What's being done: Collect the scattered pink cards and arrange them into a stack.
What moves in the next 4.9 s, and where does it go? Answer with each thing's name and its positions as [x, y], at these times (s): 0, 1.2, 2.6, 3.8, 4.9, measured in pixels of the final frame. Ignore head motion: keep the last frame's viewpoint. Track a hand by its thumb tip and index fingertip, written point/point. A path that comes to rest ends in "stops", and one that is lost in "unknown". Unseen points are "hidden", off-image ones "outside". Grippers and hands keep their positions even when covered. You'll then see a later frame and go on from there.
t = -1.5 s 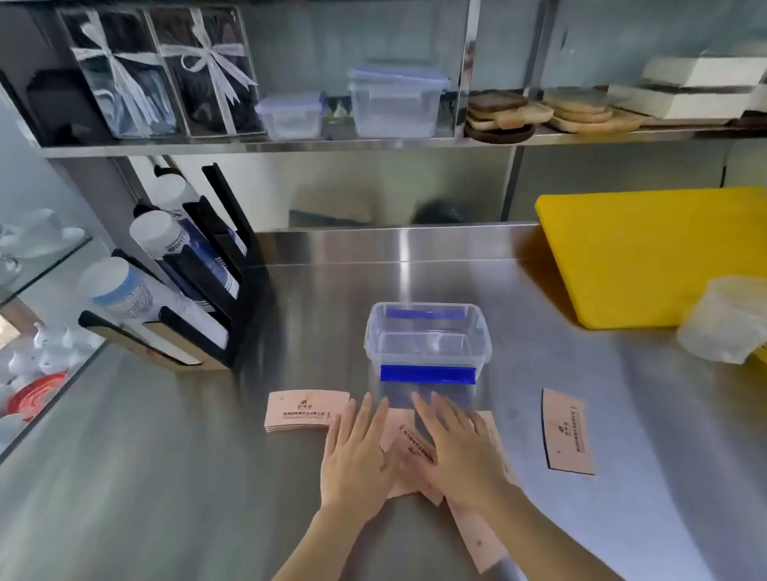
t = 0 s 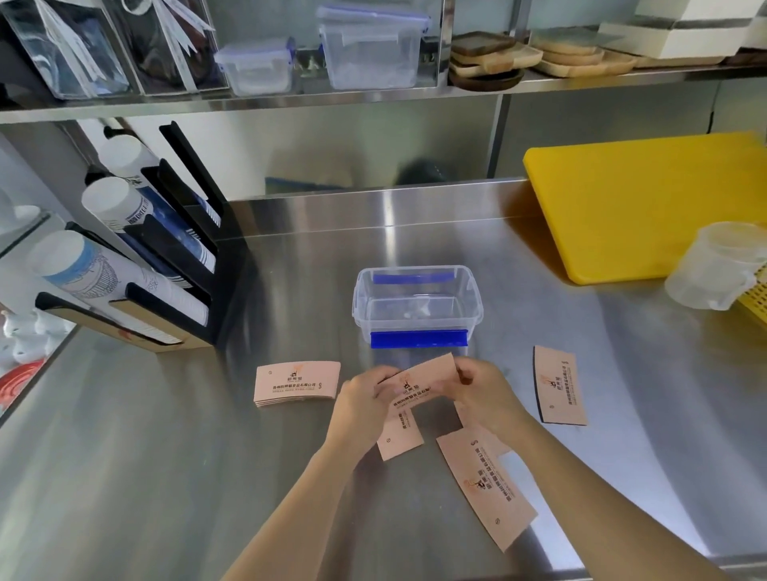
pink cards bunch: [418, 381] [418, 380] [414, 391] [411, 376] [446, 387]
pink card: [485, 488] [444, 407] hidden hidden hidden
pink card: [482, 431] [482, 431] [510, 457] [430, 397] hidden
pink card: [558, 385] [558, 385] [558, 385] [558, 385] [543, 390]
left hand: [396, 383]/[407, 375] [404, 393]/[415, 388] [381, 399]/[391, 382] [377, 384]/[389, 376] [419, 386]/[422, 381]
right hand: [431, 381]/[426, 369] [454, 417]/[457, 413] [479, 427]/[492, 401] [466, 392]/[472, 394] [526, 384]/[539, 350]

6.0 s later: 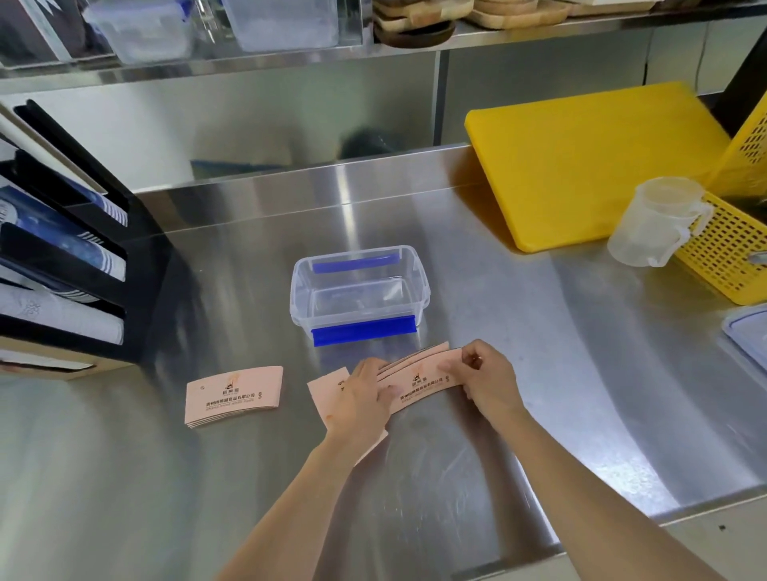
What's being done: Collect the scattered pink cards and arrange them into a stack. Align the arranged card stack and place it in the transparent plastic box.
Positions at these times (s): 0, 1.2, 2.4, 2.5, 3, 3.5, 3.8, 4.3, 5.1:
pink cards bunch: [410, 363] [423, 363] [400, 396] [396, 397] [390, 396] [380, 396] [359, 388] [251, 377] [227, 389]
pink card: [338, 406] [363, 422] hidden hidden hidden hidden hidden hidden hidden
left hand: [394, 382]/[388, 370] [362, 407]/[332, 403] [372, 415]/[329, 378] [368, 415]/[338, 387] [347, 410]/[344, 410] [338, 410]/[341, 417] [318, 408]/[327, 404] [203, 394]/[213, 392] [190, 400]/[183, 408]
right hand: [444, 360]/[463, 368] [445, 356]/[442, 347] [424, 387]/[423, 375] [422, 388]/[421, 376] [424, 386]/[420, 366] [419, 384]/[409, 372] [401, 379]/[400, 363] [298, 371]/[298, 357] [267, 383]/[271, 386]

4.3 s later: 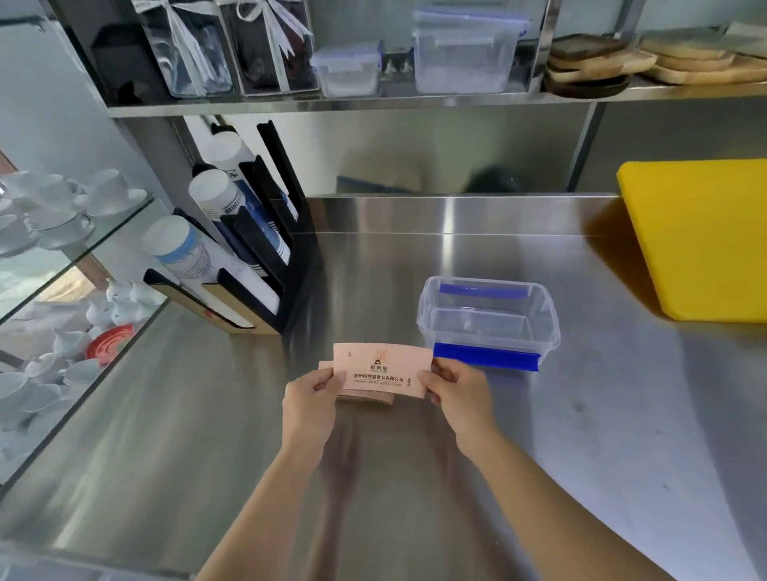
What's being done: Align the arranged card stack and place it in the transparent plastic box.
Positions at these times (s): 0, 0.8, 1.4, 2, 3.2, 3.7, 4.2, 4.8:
pink cards bunch: [382, 369] [352, 374] [355, 378] [354, 382] [356, 388] [350, 392] [359, 395] [364, 385]
left hand: [342, 372]/[354, 372] [322, 375]/[316, 380] [351, 368]/[335, 377] [345, 399]/[328, 370] [333, 360]/[335, 369] [334, 405]/[324, 379] [332, 408]/[324, 382] [327, 393]/[300, 395]
right hand: [421, 375]/[421, 363] [385, 379]/[388, 383] [372, 376]/[399, 385] [380, 396]/[390, 359] [398, 367]/[383, 379] [397, 365]/[381, 372] [392, 415]/[390, 379] [403, 390]/[418, 380]

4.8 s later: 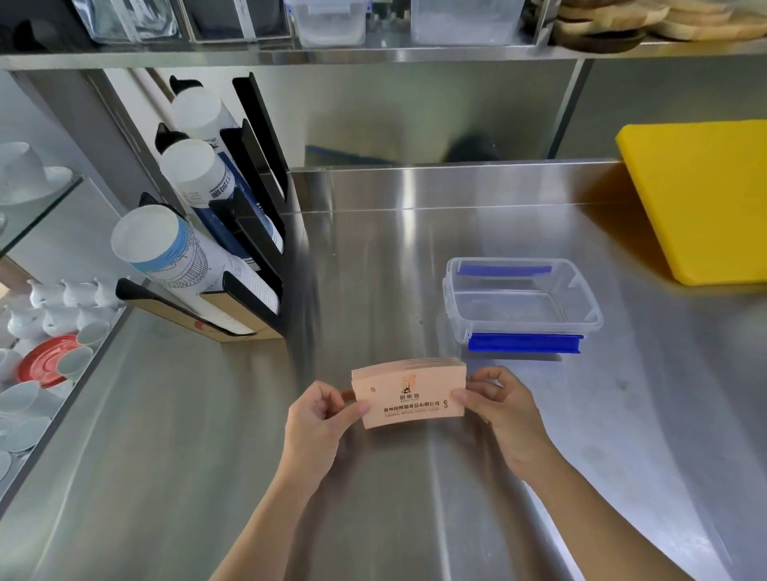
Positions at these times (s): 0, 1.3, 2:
pink cards bunch: [409, 392] [511, 288] [511, 298]
left hand: [365, 405]/[337, 413] [471, 285]/[471, 279] [477, 299]/[469, 288]
right hand: [454, 393]/[470, 380] [554, 290]/[544, 285] [547, 288]/[546, 284]

